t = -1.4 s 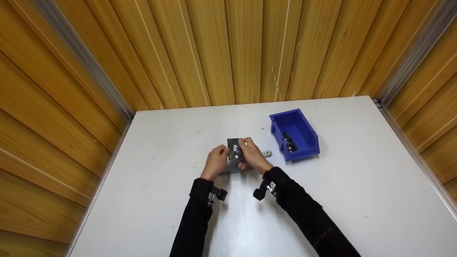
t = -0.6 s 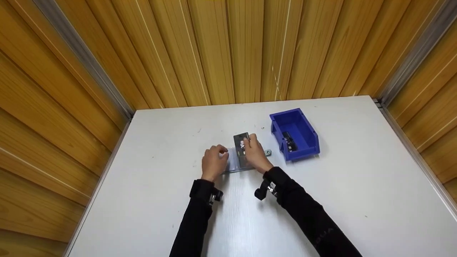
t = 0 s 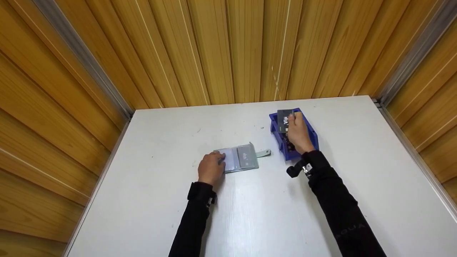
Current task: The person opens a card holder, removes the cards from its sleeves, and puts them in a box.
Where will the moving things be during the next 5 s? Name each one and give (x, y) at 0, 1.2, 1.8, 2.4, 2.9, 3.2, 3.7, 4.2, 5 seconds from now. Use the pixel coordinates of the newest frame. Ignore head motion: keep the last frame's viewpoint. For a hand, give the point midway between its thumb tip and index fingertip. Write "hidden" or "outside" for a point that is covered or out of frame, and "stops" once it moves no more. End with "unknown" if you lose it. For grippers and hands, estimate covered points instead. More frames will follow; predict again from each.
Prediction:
black VIP card: (286, 121) (288, 137) (287, 136) (288, 139) stops
left hand: (228, 161) (228, 160) (228, 160) (228, 160) (228, 161) (228, 160) (228, 161) (224, 149) (228, 161)
right hand: (295, 120) (295, 133) (294, 135) (293, 127) (250, 145) (250, 156) (252, 160) (241, 159) (252, 158)

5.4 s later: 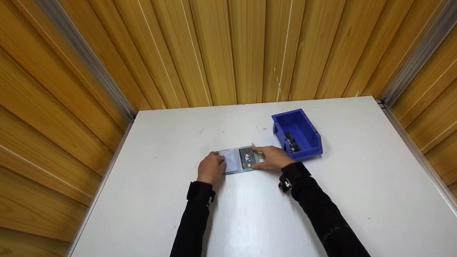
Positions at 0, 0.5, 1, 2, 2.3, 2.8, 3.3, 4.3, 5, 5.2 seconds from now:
black VIP card: (246, 158) (246, 158) (247, 158) (244, 158) (235, 158) (232, 156) (231, 141) (235, 145) (240, 149) (240, 149)
left hand: (229, 162) (245, 159) (242, 158) (242, 162) (232, 162) (230, 161) (228, 148) (232, 151) (237, 154) (238, 155)
right hand: (255, 159) (256, 159) (255, 160) (256, 160) (256, 160) (255, 160) (255, 160) (248, 138) (246, 147) (246, 147)

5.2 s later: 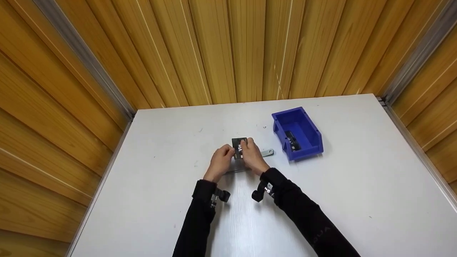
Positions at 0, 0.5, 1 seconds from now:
black VIP card: (240, 148) (241, 148) (271, 127)
right hand: (246, 146) (247, 146) (279, 125)

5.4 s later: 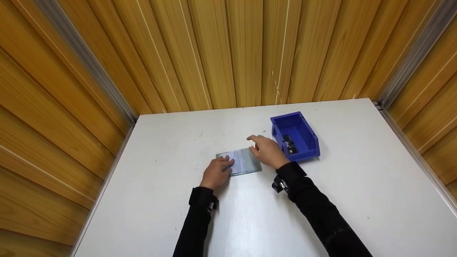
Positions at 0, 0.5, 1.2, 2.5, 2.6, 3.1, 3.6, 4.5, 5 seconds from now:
right hand: (252, 146) (253, 160) (254, 160) (250, 163) (251, 162) (252, 166) (245, 167) (248, 165) (254, 164)

